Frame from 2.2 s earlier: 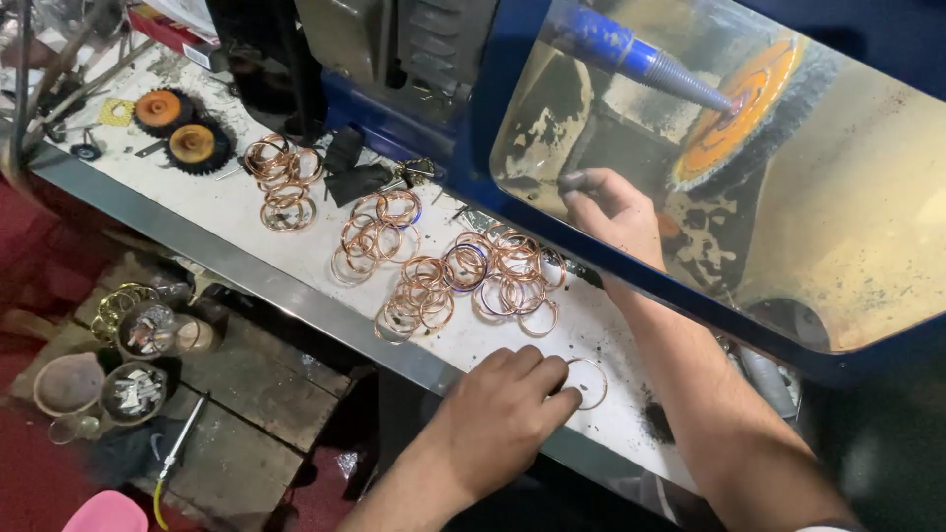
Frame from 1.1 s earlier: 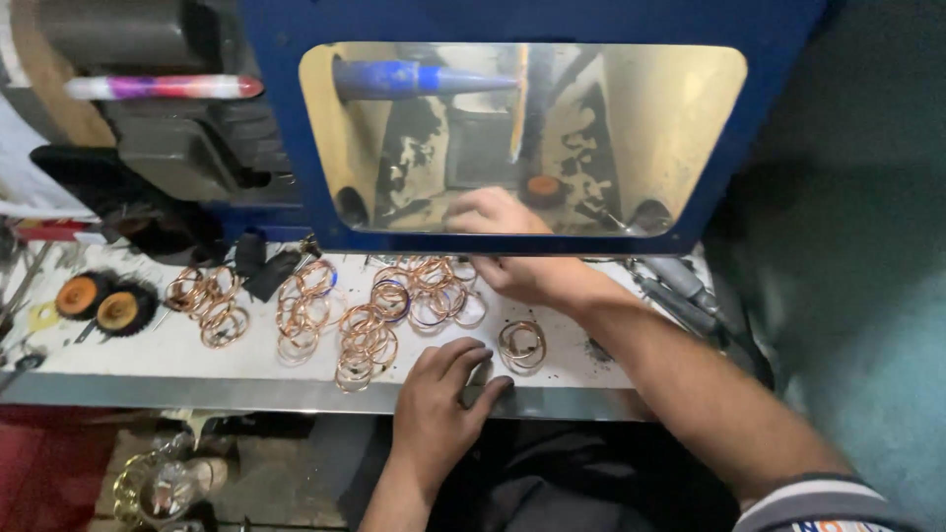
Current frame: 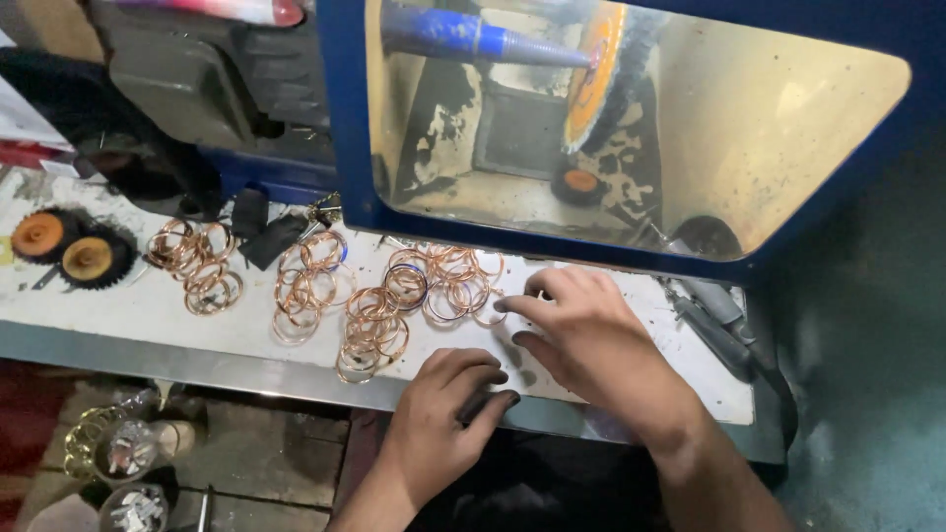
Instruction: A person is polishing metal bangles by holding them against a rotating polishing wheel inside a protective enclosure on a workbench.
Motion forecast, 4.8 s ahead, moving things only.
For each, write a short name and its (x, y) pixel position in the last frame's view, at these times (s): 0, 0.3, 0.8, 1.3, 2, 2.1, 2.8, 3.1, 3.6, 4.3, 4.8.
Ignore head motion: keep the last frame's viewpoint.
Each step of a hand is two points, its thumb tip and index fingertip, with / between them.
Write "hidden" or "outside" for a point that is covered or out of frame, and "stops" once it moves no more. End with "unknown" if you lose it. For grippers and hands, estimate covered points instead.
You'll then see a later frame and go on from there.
small bunch of copper bangles: (559, 356) (567, 351) (581, 342) (581, 342) (623, 348) (628, 349) (625, 354) stops
thin copper bangle: (489, 307) (525, 315) (489, 232) hidden hidden hidden hidden hidden hidden hidden hidden
blue and copper bangle: (445, 303) (445, 303) (445, 303) (445, 303) (445, 303) (445, 303) (488, 292) (561, 287) (639, 325) stops
shiny copper bangle: hidden hidden hidden hidden hidden hidden hidden (479, 289) (479, 289) (477, 297) (502, 300)
left hand: (511, 393)/(503, 378) (504, 398)/(495, 384) (514, 425)/(503, 415) (516, 437)/(504, 430) (604, 388)/(609, 344) (592, 380)/(585, 355) (564, 434)/(539, 423) (553, 434)/(545, 409) (455, 335)/(462, 306) (471, 329)/(498, 300) (486, 332)/(517, 284)
right hand: (519, 341)/(503, 306) (529, 336)/(532, 329) (495, 273)/(502, 269) (502, 270)/(529, 259) (636, 367)/(643, 348) (642, 366)/(657, 339) (504, 317)/(506, 299) (572, 315)/(569, 302) (653, 336)/(644, 312) (710, 323)/(718, 312) (709, 321)/(714, 309)

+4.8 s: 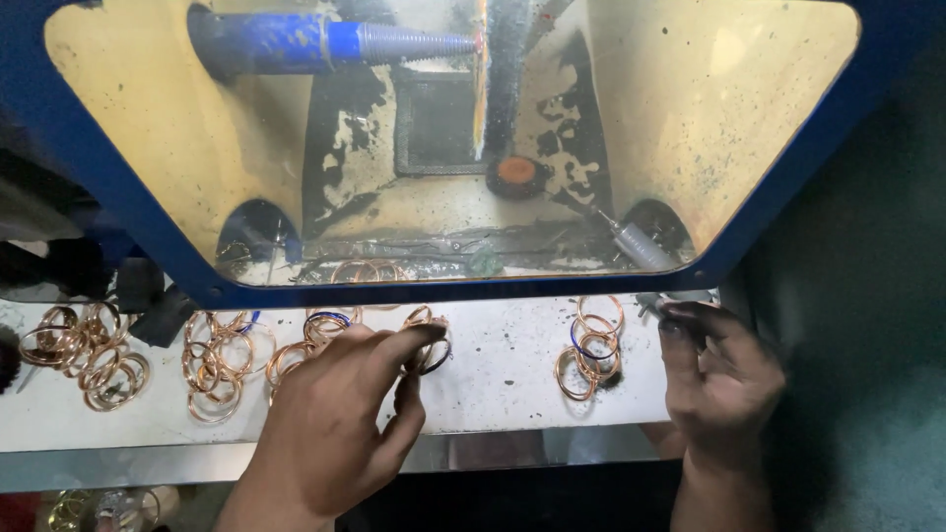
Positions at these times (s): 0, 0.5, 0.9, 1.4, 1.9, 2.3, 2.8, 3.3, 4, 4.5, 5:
shiny copper bangle: (426, 344) (491, 335) (594, 320) (598, 322) (598, 322) hidden hidden hidden hidden hidden hidden
thin copper bangle: (395, 348) (395, 348) (395, 348) (431, 344) hidden hidden hidden hidden hidden hidden hidden
left hand: (410, 389)/(434, 330) (485, 388)/(517, 366) (533, 373)/(590, 334) (430, 371)/(437, 369) (385, 298)/(422, 308) (559, 366)/(623, 329) (604, 413)/(600, 304) (583, 437)/(568, 334) (415, 347)/(388, 321) (348, 345)/(388, 293) (506, 420)/(522, 396)
right hand: (668, 323)/(673, 309) (669, 324)/(671, 305) (685, 319)/(694, 301) (681, 319)/(689, 303) (676, 322)/(681, 308) (684, 311)/(688, 298) (640, 383)/(640, 318) (653, 367)/(656, 310) (670, 325)/(669, 294) (661, 323)/(670, 301) (656, 326)/(664, 304)

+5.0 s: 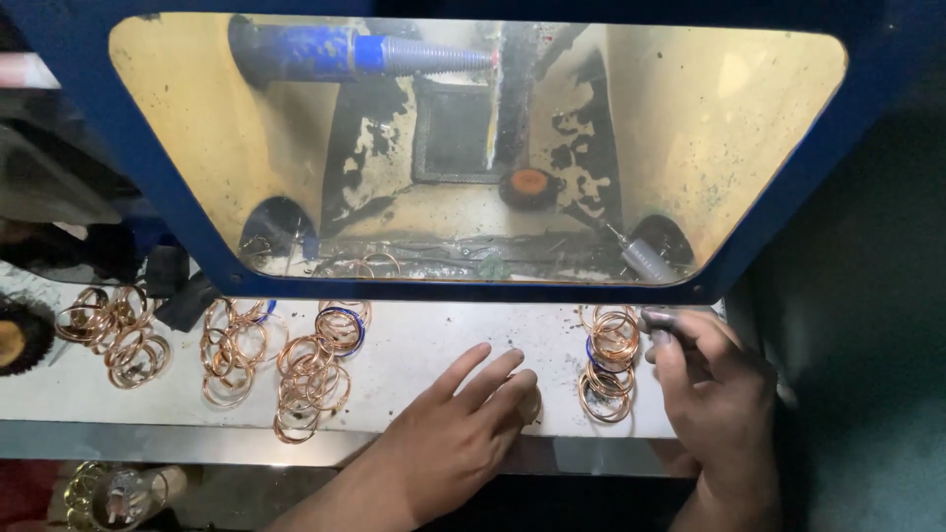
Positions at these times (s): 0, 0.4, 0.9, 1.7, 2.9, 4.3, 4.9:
thin copper bangle: hidden (379, 272) (389, 278) (498, 363) stops
left hand: (510, 422)/(526, 401) (409, 326)/(348, 308) (415, 317)/(389, 305) (373, 347)/(326, 329) (296, 294)/(330, 257) (355, 346)/(346, 319) (320, 326)/(310, 319)

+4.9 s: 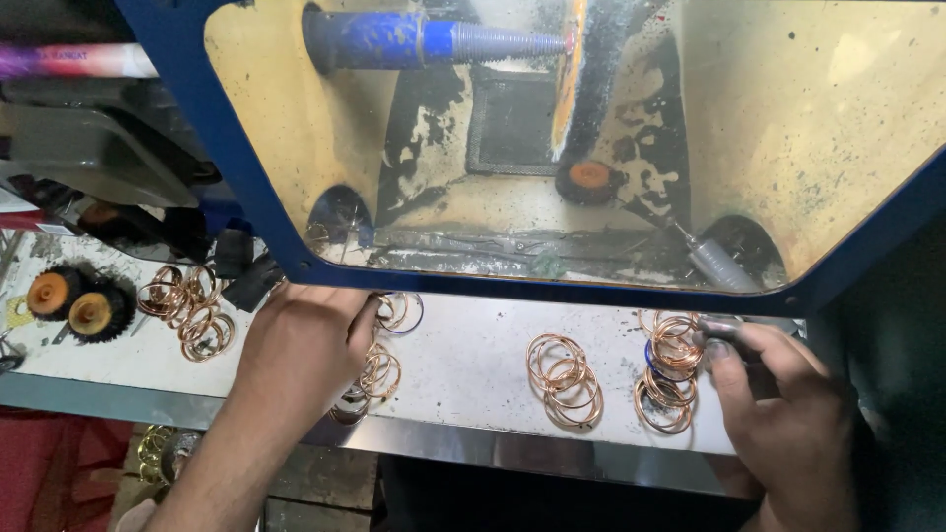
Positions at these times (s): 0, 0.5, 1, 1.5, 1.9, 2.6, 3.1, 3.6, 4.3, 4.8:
blue and copper bangle: hidden hidden (570, 352) (594, 347) stops
blue and copper bangle: (399, 312) (399, 312) (399, 312) (399, 312) (399, 312) (401, 315) (585, 323) (580, 299) stops
left hand: (375, 311)/(366, 305) (325, 294)/(326, 340) (540, 371)/(584, 354) (439, 343)/(433, 313) (416, 340)/(389, 317) (403, 359)/(398, 329) (562, 375)/(581, 321) (550, 382)/(549, 358) (550, 369)/(555, 340) (388, 356)/(382, 322)
right hand: (720, 349)/(735, 327) (718, 350)/(734, 329) (721, 347)/(728, 329) (715, 348)/(728, 330) (716, 349)/(724, 330) (713, 351)/(720, 330) (716, 351)/(737, 328) (651, 333)/(645, 305) (619, 348)/(613, 290) (657, 312)/(672, 277)

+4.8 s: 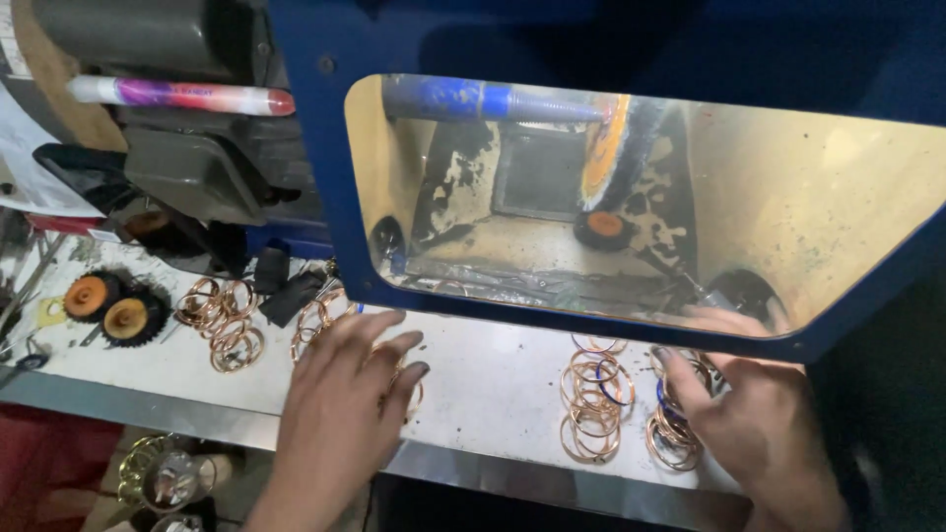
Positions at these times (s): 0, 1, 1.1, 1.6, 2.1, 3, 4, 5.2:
thin copper bangle: hidden hidden hidden hidden hidden hidden (406, 346) (494, 370)
left hand: (418, 373)/(414, 341) (383, 421)/(400, 397) (388, 418)/(402, 396) (395, 364)/(393, 337) (460, 441)/(488, 425) (405, 364)/(401, 349) (413, 364)/(423, 319) (400, 379)/(403, 335)

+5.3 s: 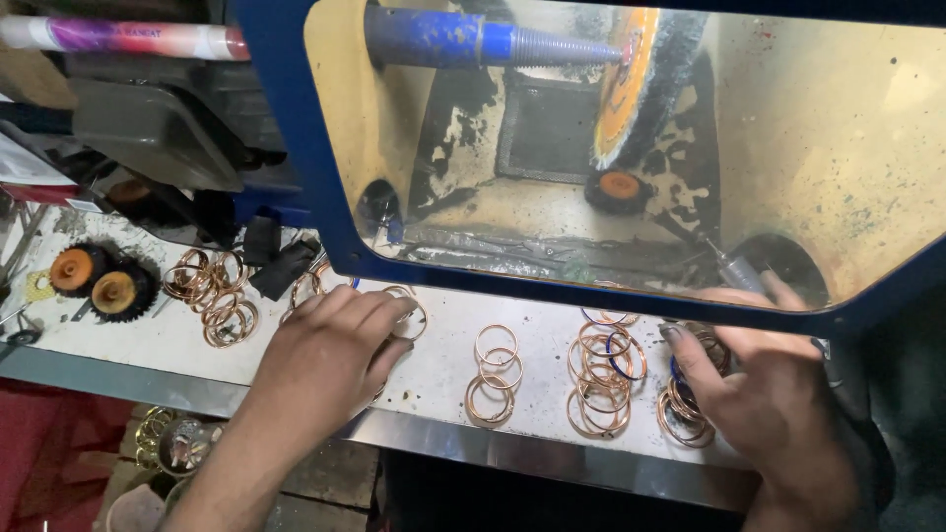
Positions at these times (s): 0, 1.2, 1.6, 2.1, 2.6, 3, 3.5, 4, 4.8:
shiny copper bangle: (402, 316) (507, 327) stops
shiny copper bangle: hidden (372, 358) (372, 364) (420, 346) (515, 315) stops
thin copper bangle: hidden hidden hidden hidden hidden (365, 382) (361, 328) (418, 327) hidden
left hand: (405, 351)/(407, 308) (355, 393)/(360, 360) (369, 410)/(363, 380) (413, 385)/(414, 360) (449, 358)/(448, 322) (358, 419)/(359, 399) (362, 360)/(360, 331) (389, 365)/(403, 344) (398, 374)/(397, 337)

